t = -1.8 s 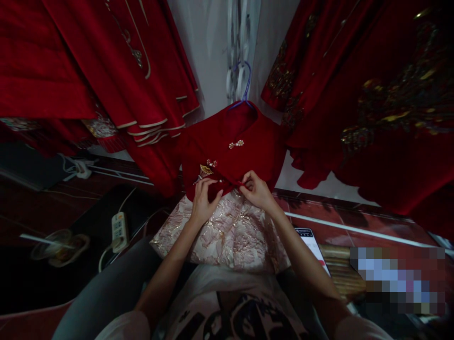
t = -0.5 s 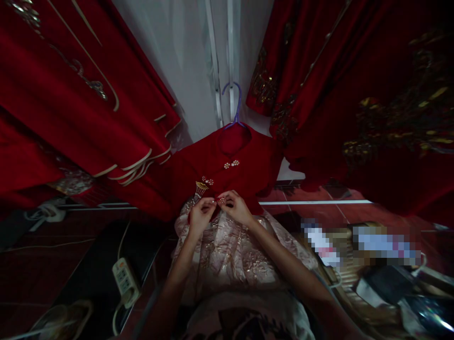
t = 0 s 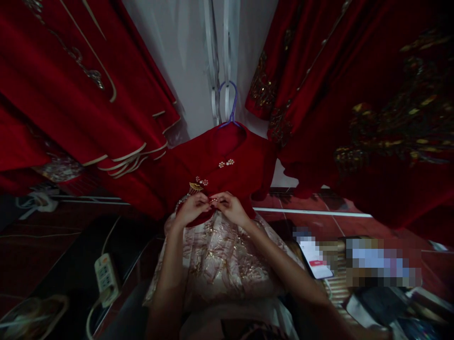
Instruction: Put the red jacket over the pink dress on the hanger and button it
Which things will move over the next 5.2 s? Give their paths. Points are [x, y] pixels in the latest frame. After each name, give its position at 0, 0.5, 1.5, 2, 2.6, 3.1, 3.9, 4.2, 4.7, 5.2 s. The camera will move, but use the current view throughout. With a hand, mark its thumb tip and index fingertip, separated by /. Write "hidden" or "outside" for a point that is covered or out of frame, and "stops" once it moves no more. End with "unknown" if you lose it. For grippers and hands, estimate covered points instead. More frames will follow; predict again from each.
red jacket with flower clasps: [221, 171] [222, 174] [223, 176] [223, 176] [223, 176] [223, 180] [226, 181] [229, 184] [231, 185] [227, 186]
left hand: [213, 204]/[208, 203] [217, 210]/[213, 206] [214, 212]/[213, 208] [213, 215]/[211, 210] [220, 215]/[213, 213] [203, 192]/[204, 189] [218, 187]/[218, 190] [232, 174]/[231, 169] [234, 172]/[233, 171] [227, 168]/[226, 159]
right hand: [213, 203]/[211, 199] [222, 207]/[218, 202] [221, 214]/[219, 202] [230, 204]/[229, 199] [220, 214]/[220, 210] [229, 226]/[226, 220] [234, 230]/[231, 223] [243, 233]/[240, 226] [240, 230]/[238, 223] [225, 165]/[228, 156]

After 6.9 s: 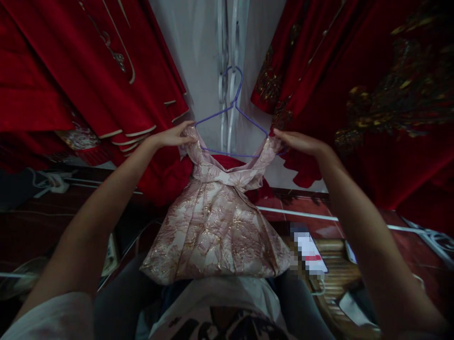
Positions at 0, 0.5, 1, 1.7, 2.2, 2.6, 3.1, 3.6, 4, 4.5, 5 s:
red jacket with flower clasps: [226, 161] [226, 161] [226, 161] [226, 161] [226, 161] [226, 161] [226, 161] [226, 161] [226, 161] [227, 165] [214, 156]
left hand: [195, 142]/[195, 126] [178, 145]/[177, 151] [233, 156]/[235, 157] [233, 160]/[235, 160] [233, 162]/[235, 164] [221, 146]/[221, 149] [177, 144]/[177, 146] [184, 126]/[190, 134] [188, 173]/[184, 172] [189, 167]/[186, 167] [204, 120]/[200, 119]
right hand: [272, 132]/[272, 147] [289, 140]/[287, 140] [263, 149]/[262, 151] [300, 148]/[298, 148] [294, 136]/[292, 137] [276, 128]/[275, 127] [274, 129]/[275, 129] [274, 131]/[275, 134] [274, 131]/[275, 135] [274, 130]/[274, 134] [278, 127]/[276, 131]

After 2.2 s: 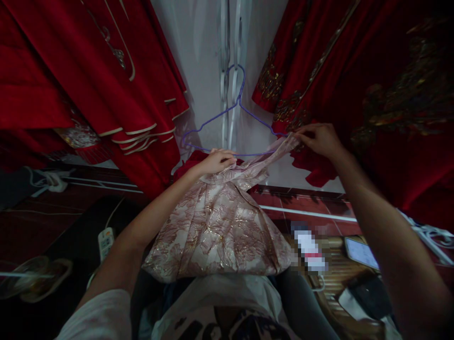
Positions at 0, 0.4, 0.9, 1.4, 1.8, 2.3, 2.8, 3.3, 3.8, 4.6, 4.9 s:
red jacket with flower clasps: [190, 164] [190, 164] [190, 164] [190, 164] [190, 164] [229, 164] [218, 154] [221, 141] [218, 148] [231, 140] [237, 140]
pink brocade dress: [223, 218] [223, 219] [223, 216] [225, 216] [226, 216] [227, 217] [229, 216] [223, 232] stops
left hand: [235, 161]/[237, 163] [223, 144]/[223, 148] [178, 142]/[179, 144] [186, 124]/[191, 132] [189, 172]/[185, 171] [191, 166]/[187, 166] [206, 119]/[202, 117] [212, 112]/[209, 120] [193, 111]/[199, 121] [202, 119]/[201, 127] [211, 129]/[209, 133]
right hand: [296, 135]/[294, 136] [279, 126]/[277, 125] [277, 128]/[277, 128] [277, 129]/[277, 133] [276, 129]/[277, 133] [277, 128]/[276, 132] [280, 125]/[279, 130] [249, 145]/[256, 150] [237, 150]/[239, 147] [264, 127]/[266, 122] [298, 134]/[306, 128]

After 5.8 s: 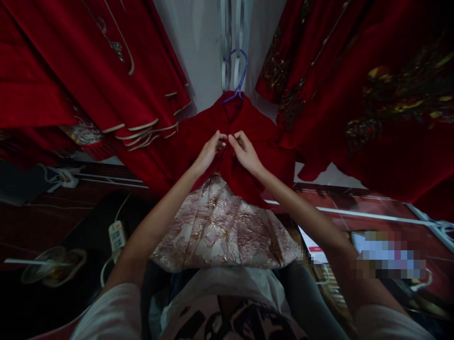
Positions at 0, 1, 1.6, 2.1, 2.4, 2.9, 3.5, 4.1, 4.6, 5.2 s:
left hand: [220, 134]/[229, 139] [230, 154]/[229, 154] [232, 155]/[232, 157] [230, 165]/[235, 153] [231, 159]/[235, 158] [217, 170]/[216, 166] [214, 166]/[208, 160] [209, 161]/[208, 157] stops
right hand: [230, 135]/[232, 143] [233, 149]/[233, 146] [231, 151]/[231, 142] [232, 179]/[238, 153] [242, 177]/[248, 165] [229, 179]/[226, 171] [219, 168]/[221, 162] [216, 160]/[215, 155] [214, 158]/[212, 155] [214, 158]/[210, 156]

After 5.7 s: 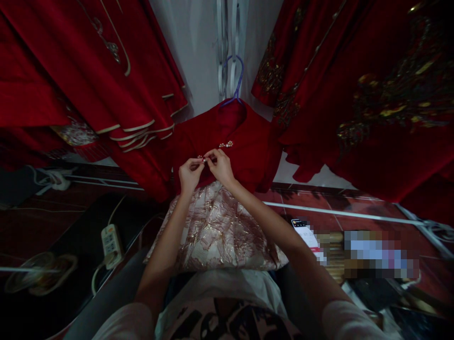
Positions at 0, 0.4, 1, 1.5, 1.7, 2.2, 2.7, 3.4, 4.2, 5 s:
left hand: [204, 163]/[203, 160] [202, 175]/[199, 170] [202, 180]/[197, 176] [196, 179]/[196, 177] [205, 182]/[204, 179] [205, 183]/[204, 183] [208, 183]/[206, 182] [209, 184]/[205, 181] [208, 184]/[205, 182] [201, 182]/[196, 178]
right hand: [209, 158]/[206, 158] [222, 177]/[220, 173] [222, 191]/[224, 186] [226, 186]/[230, 185] [225, 184]/[231, 182] [212, 187]/[215, 184] [210, 181]/[212, 180] [210, 182]/[212, 181] [210, 181]/[210, 180] [217, 187]/[220, 177]

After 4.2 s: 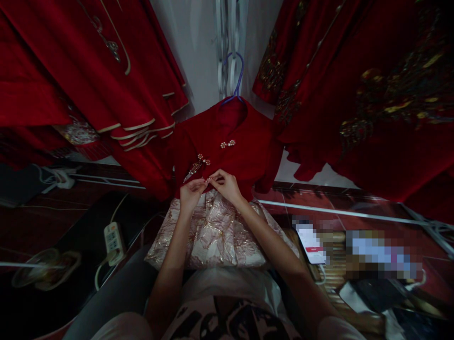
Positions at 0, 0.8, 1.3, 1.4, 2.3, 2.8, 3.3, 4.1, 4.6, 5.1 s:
red jacket with flower clasps: [227, 150] [227, 151] [226, 152] [226, 152] [227, 153] [227, 153] [229, 155] [224, 157] [228, 123] [230, 139]
pink brocade dress: [217, 228] [217, 228] [217, 228] [217, 228] [217, 228] [217, 228] [217, 228] [217, 228] [217, 228] [223, 208]
left hand: [208, 183]/[205, 181] [201, 181]/[196, 177] [210, 186]/[208, 184] [210, 185]/[208, 185] [205, 161]/[206, 162] [211, 158]/[213, 164] [233, 147]/[232, 144] [219, 139]/[219, 130] [178, 127]/[173, 119] unknown
right hand: [210, 180]/[210, 179] [217, 186]/[220, 175] [215, 187]/[215, 181] [215, 187]/[215, 182] [229, 190]/[227, 186] [228, 193]/[226, 189] [233, 197]/[230, 192] [218, 139]/[224, 127] [251, 115]/[263, 116] [251, 129]/[260, 139]

